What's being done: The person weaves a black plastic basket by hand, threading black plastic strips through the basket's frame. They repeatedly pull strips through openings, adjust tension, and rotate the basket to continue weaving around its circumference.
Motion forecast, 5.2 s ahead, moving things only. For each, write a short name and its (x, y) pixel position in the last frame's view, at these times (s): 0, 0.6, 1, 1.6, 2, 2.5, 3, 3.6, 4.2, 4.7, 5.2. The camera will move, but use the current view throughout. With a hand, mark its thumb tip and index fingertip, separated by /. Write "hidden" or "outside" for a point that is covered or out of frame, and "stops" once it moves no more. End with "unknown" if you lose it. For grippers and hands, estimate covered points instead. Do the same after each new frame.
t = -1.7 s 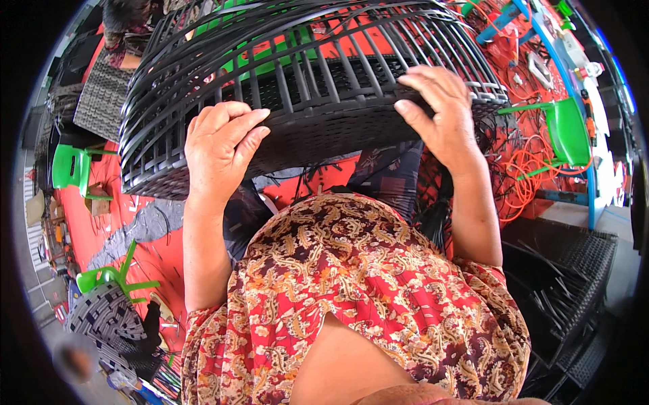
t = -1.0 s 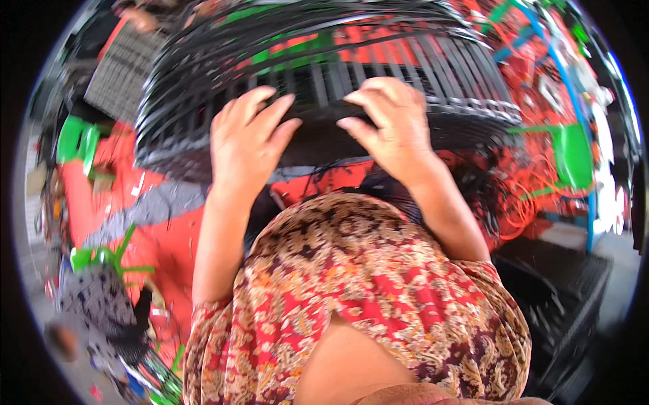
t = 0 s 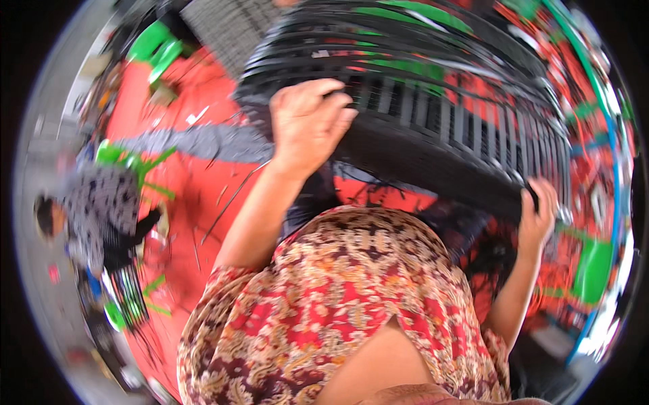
black woven plastic basket: (416, 111) (447, 115) (434, 109) (389, 92) (369, 97) (372, 108) (372, 108) (372, 108) (372, 108) (383, 116) (390, 113)
single black plastic weaving strip: hidden hidden hidden (330, 72) (319, 71) (244, 61) (259, 52) (299, 40) (323, 66) (310, 75) (326, 61)
left hand: (347, 112)/(344, 101) (274, 82)/(277, 68) (250, 92)/(250, 84) (274, 98)/(269, 88) (245, 67)/(249, 50) (207, 11)/(215, 24) outside (280, 36)/(287, 29) (301, 61)/(299, 61) (290, 69)/(281, 74) (314, 72)/(312, 70)
right hand: (526, 190)/(531, 180) (551, 196)/(562, 187) (560, 210)/(563, 205) (382, 81)/(377, 66) (344, 77)/(349, 66) (593, 170)/(593, 165) (583, 156)/(570, 162) (308, 33)/(306, 44) (351, 70)/(351, 49) (353, 68)/(350, 45) (343, 80)/(335, 48)

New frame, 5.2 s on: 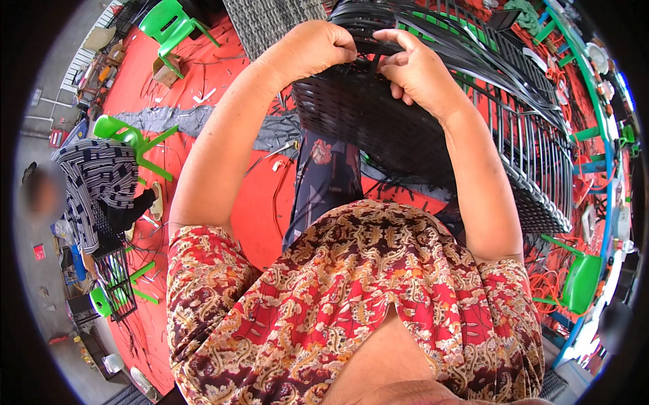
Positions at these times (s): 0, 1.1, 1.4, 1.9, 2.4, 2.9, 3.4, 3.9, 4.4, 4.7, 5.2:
black woven plastic basket: (424, 109) (432, 108) (430, 109) (431, 113) (434, 107) (428, 108) (440, 113) (439, 109) (441, 111) (447, 111) (440, 109)
single black plastic weaving strip: (367, 51) (393, 53) (397, 74) (396, 76) (426, 73) (416, 84) (454, 84) (449, 87) (448, 91) (469, 89) (461, 92)
left hand: (353, 60)/(349, 58) (391, 53)/(388, 60) (382, 65)/(375, 69) (390, 75)/(385, 73) (418, 72)/(417, 76) (402, 81)/(400, 80) (445, 90)/(442, 90) (432, 84)/(427, 84) (435, 95)/(433, 94) (460, 92)/(458, 85) (456, 87)/(450, 88)
right hand: (384, 72)/(376, 39) (424, 61)/(424, 38) (415, 73)/(414, 52) (402, 80)/(397, 47) (446, 81)/(444, 58) (439, 87)/(439, 67) (465, 81)/(462, 62) (467, 97)/(467, 74) (459, 96)/(458, 74) (481, 93)/(480, 74) (476, 104)/(476, 82)

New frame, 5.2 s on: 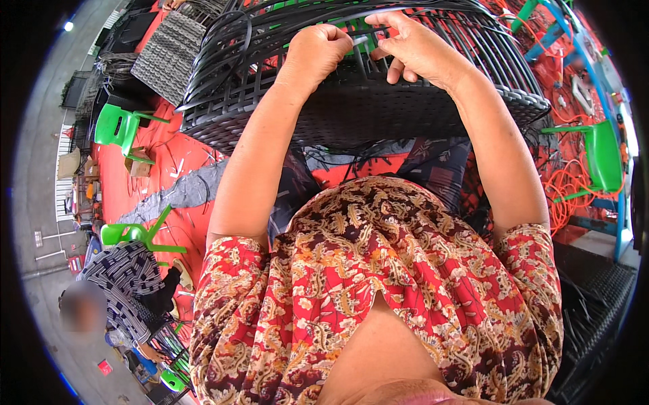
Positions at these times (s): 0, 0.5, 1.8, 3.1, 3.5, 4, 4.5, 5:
single black plastic weaving strip: (360, 42) (373, 52) (406, 49) (432, 52) (427, 55) (461, 57) (448, 57) (454, 59)
left hand: (354, 40)/(352, 45) (361, 55)/(360, 57) (393, 44)/(388, 45) (418, 55)/(406, 54) (418, 61)/(412, 60) (453, 55)/(449, 60) (439, 54)/(436, 57) (443, 64)/(435, 62)
right hand: (377, 44)/(368, 23) (389, 43)/(381, 25) (419, 53)/(413, 29) (446, 54)/(440, 32) (435, 53)/(429, 32) (473, 48)/(469, 33) (460, 55)/(455, 37) (465, 51)/(463, 38)

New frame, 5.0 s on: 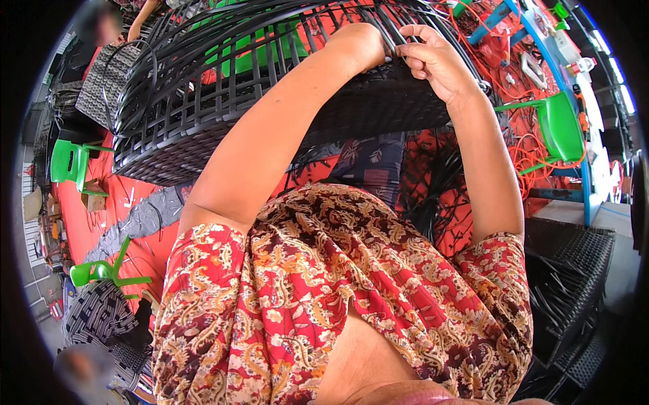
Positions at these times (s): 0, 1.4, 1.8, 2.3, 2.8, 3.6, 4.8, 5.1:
black woven plastic basket: (289, 79) (299, 70) (296, 72) (302, 68) (297, 66) (301, 68) (299, 69) (314, 62)
single black plastic weaving strip: (392, 54) (427, 43) (414, 62) (409, 49) (416, 59) (448, 49) (442, 64) (455, 54)
left hand: (381, 60)/(374, 59) (409, 47)/(406, 52) (407, 62)/(403, 60) (399, 48)/(394, 53) (397, 67)/(395, 63) (429, 46)/(424, 42) (437, 66)/(434, 67) (449, 52)/(446, 49)
right hand: (403, 45)/(401, 33) (439, 36)/(437, 29) (417, 59)/(422, 59) (420, 52)/(418, 38) (423, 56)/(422, 41) (460, 47)/(455, 34) (451, 63)/(443, 43) (476, 62)/(470, 46)

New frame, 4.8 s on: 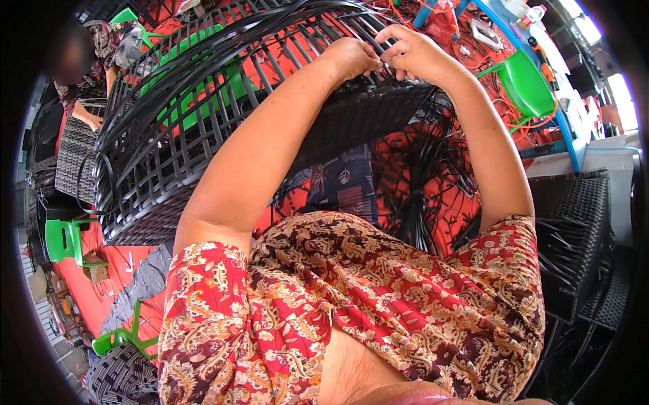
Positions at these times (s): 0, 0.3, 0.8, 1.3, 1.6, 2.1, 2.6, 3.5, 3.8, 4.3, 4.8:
black woven plastic basket: (248, 111) (260, 102) (259, 104) (258, 105) (261, 105) (264, 106) (279, 99) (333, 82) (333, 82) (333, 82) (322, 82)
single black plastic weaving strip: (383, 64) (393, 50) (399, 52) (404, 59) (401, 57) (453, 78) (464, 55) (428, 47) (454, 55) (457, 23) (443, 31)
left hand: (379, 67)/(378, 69) (387, 50)/(384, 47) (395, 51)/(391, 57) (392, 65)/(390, 65) (397, 64)/(397, 65) (377, 59)/(373, 55) (249, 103)/(249, 91) outside (471, 3)/(472, 27) (441, 10)/(450, 15) (436, 15)/(442, 17)
right hand: (391, 61)/(379, 44) (416, 51)/(406, 37) (406, 55)/(402, 37) (409, 50)/(403, 40) (408, 56)/(398, 48) (495, 90)/(498, 83) (520, 51)/(520, 52) (500, 30)/(502, 23) (477, 25)/(472, 11) (460, 40)/(459, 45) (437, 53)/(441, 58)

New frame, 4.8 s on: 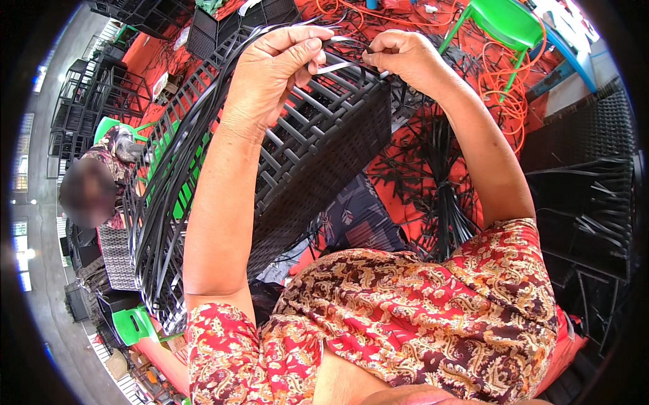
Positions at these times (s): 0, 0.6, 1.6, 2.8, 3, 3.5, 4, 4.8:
black woven plastic basket: (256, 170) (254, 166) (258, 168) (241, 183) (238, 186) (230, 191) (237, 182) (240, 179)
single black plastic weaving strip: (347, 39) (353, 54) (381, 68) (366, 72) (363, 74) (368, 76) (378, 68) (372, 67)
left hand: (316, 41)/(327, 34) (321, 50)/(328, 44) (339, 52)/(345, 46) (240, 175)/(238, 167) (243, 175)/(242, 168) (252, 177)/(253, 167) (249, 179)/(248, 171) (246, 185)/(245, 176)
right hand: (364, 58)/(372, 61) (365, 67)/(368, 59) (382, 79)/(376, 74) (375, 71)/(365, 63) (369, 72)/(368, 66) (378, 67)/(375, 62) (392, 70)/(377, 67) (385, 66)/(384, 61)

